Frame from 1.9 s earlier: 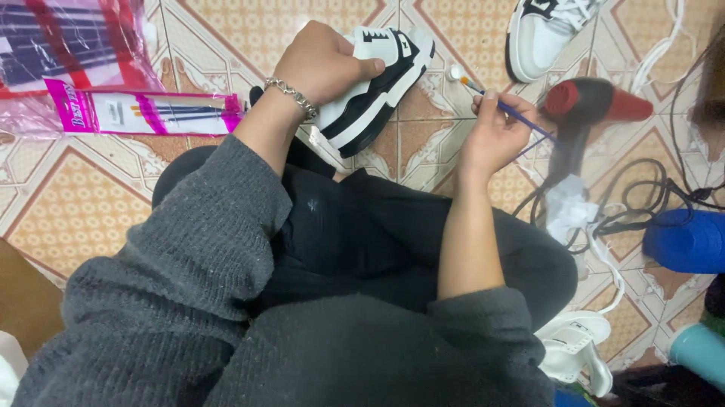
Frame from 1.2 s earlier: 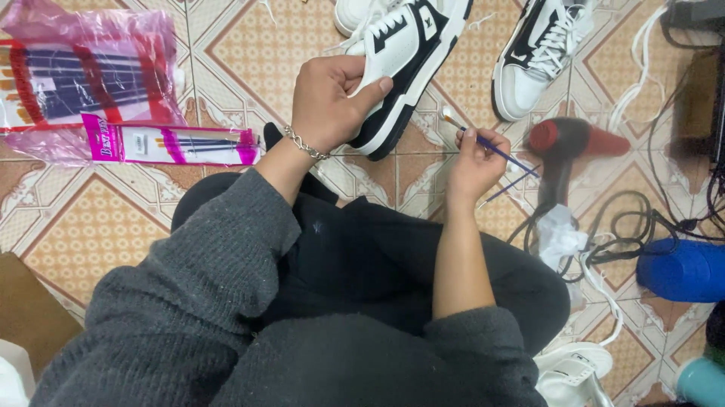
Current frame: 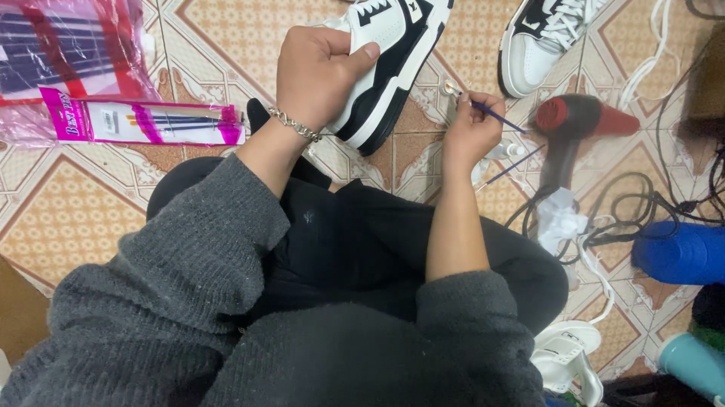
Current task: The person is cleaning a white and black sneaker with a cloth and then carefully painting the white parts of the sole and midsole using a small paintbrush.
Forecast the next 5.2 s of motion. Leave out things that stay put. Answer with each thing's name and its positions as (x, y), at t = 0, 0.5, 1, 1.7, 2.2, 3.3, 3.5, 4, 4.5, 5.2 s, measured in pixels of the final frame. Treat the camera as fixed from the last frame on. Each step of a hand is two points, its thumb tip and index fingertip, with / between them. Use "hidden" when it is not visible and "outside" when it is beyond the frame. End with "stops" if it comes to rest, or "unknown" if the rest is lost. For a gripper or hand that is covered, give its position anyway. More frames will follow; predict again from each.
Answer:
white and black sneaker: (387, 59) (392, 60) (398, 73) (417, 73) (423, 78) (421, 83) (420, 84) (420, 84) (417, 82) (402, 69)
purple-handled flat paintbrush: (486, 110) (510, 117) (477, 181) (477, 174) (479, 171) (470, 175) (476, 170) (468, 178) (500, 163) (485, 114)
left hand: (369, 51)/(358, 78) (376, 54)/(351, 90) (391, 68)/(361, 95) (395, 79)/(389, 69) (395, 85)/(392, 70) (394, 89)/(394, 71) (394, 90)/(393, 75) (394, 89)/(393, 74) (390, 84)/(387, 71) (383, 57)/(361, 88)
right hand: (465, 97)/(471, 98) (496, 100)/(504, 102) (449, 163)/(472, 170) (453, 152)/(471, 161) (450, 148)/(469, 159) (442, 148)/(460, 162) (446, 146)/(465, 158) (434, 151)/(456, 164) (480, 137)/(497, 148) (466, 101)/(473, 100)

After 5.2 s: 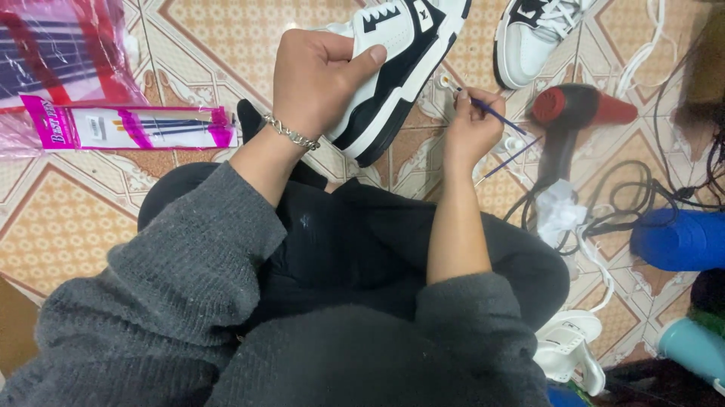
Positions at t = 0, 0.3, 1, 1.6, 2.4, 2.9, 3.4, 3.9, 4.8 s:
white and black sneaker: (397, 66) (396, 64) (401, 65) (421, 77) (419, 87) (420, 87) (420, 84) stops
purple-handled flat paintbrush: (484, 107) (484, 106) (493, 108) (502, 181) (476, 185) (482, 186) (482, 184) (495, 187) (497, 187)
left hand: (376, 53)/(354, 87) (374, 55)/(349, 91) (378, 58)/(353, 93) (389, 84)/(391, 72) (390, 90)/(389, 81) stops
right hand: (464, 94)/(471, 93) (463, 93)/(469, 92) (477, 93)/(486, 95) (476, 160)/(497, 171) (441, 161)/(466, 171) (448, 160)/(471, 175) (450, 156)/(473, 171) (463, 155)/(483, 170) (461, 154)/(481, 170)

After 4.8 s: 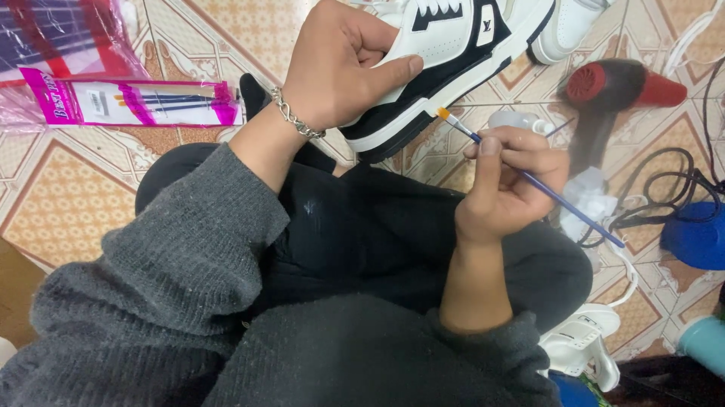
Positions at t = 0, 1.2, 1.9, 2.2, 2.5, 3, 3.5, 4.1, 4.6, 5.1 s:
white and black sneaker: (450, 52) (443, 61) (390, 76) (386, 76) (386, 77) (383, 77) (414, 44) (456, 69) stops
purple-handled flat paintbrush: (530, 179) (576, 170) (509, 83) (507, 80) (507, 80) (515, 82) (574, 127) (544, 173) (538, 178) (534, 178)
left hand: (413, 65)/(414, 48) (407, 67)/(410, 52) (389, 45)/(356, 77) (387, 44)/(350, 80) (387, 43)/(351, 81) (386, 48)/(358, 79) (393, 36)/(380, 49) (415, 71)/(415, 62) (416, 70)/(417, 55) (414, 71)/(416, 51)
right hand: (491, 139)/(513, 158) (551, 128)/(568, 140) (486, 68)/(495, 68) (485, 68)/(493, 65) (484, 68)/(492, 65) (493, 64)/(501, 64) (559, 101)/(572, 103) (508, 139)/(527, 150) (498, 139)/(522, 152) (490, 138)/(517, 150)

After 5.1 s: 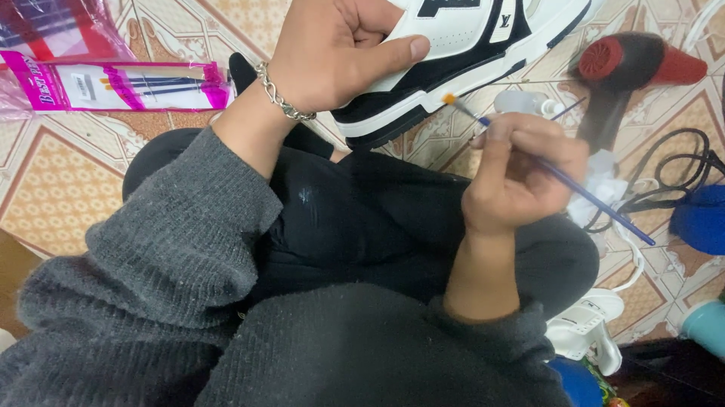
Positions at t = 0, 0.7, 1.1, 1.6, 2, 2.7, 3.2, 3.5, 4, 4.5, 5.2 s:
purple-handled flat paintbrush: (548, 168) (550, 168) (557, 168) (536, 176) (546, 165) (553, 165) (545, 169) (551, 156) (548, 150) (540, 155) (547, 155)
right hand: (501, 124)/(530, 138) (497, 122)/(524, 135) (506, 122)/(531, 136) (483, 130)/(508, 142) (493, 121)/(520, 134) (503, 121)/(525, 129) (495, 123)/(523, 138) (499, 122)/(528, 134) (494, 117)/(522, 130) (488, 121)/(516, 134) (496, 118)/(524, 131)

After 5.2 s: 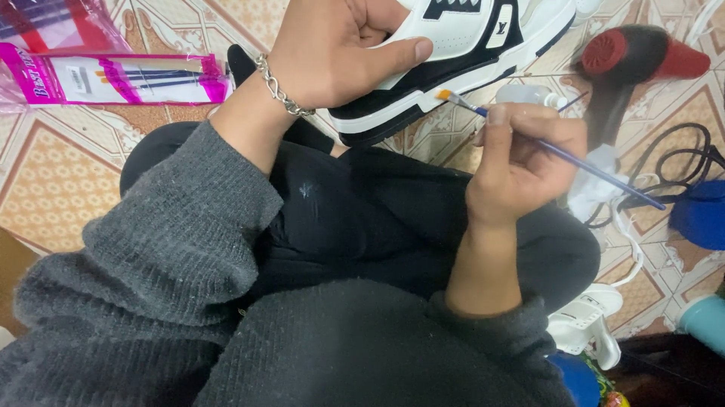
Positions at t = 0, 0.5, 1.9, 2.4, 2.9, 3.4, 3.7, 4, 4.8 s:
purple-handled flat paintbrush: (551, 149) (545, 156) (552, 156) (568, 160) (551, 161) (565, 160) (565, 162) (555, 164) (540, 166)
left hand: (415, 52)/(419, 25) (417, 51)/(419, 26) (416, 54)/(418, 25) (413, 55)/(417, 29) (413, 54)/(417, 32) (413, 55)/(416, 35) (413, 56)/(417, 37) (412, 57)/(414, 39) (413, 54)/(411, 35)
right hand: (498, 112)/(527, 125) (494, 116)/(524, 128) (506, 112)/(532, 127) (524, 111)/(547, 126) (505, 111)/(531, 126) (524, 107)/(546, 122) (524, 107)/(544, 121) (517, 108)/(531, 121) (509, 110)/(521, 127)

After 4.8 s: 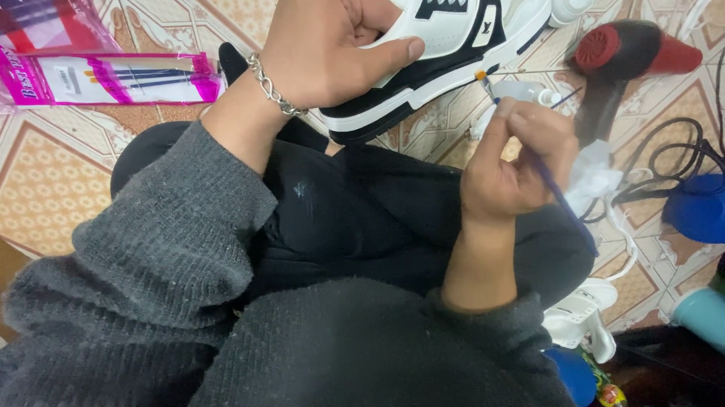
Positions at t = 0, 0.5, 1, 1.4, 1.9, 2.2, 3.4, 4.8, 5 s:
purple-handled flat paintbrush: (537, 163) (536, 163) (530, 157) (542, 154) (541, 154) (540, 154) (541, 154) (562, 156) (613, 160)
left hand: (408, 51)/(406, 32) (408, 48)/(403, 34) (406, 51)/(399, 41) (405, 54)/(401, 40) (408, 56)/(402, 42) (407, 57)/(401, 48) (407, 54)/(403, 41) (408, 41)/(409, 24) (407, 42)/(405, 29)
right hand: (505, 107)/(517, 124) (495, 111)/(511, 125) (485, 110)/(503, 124) (505, 102)/(515, 118) (503, 101)/(515, 117) (502, 102)/(512, 118) (501, 102)/(512, 117) (517, 118)/(545, 134) (591, 119)/(605, 132)

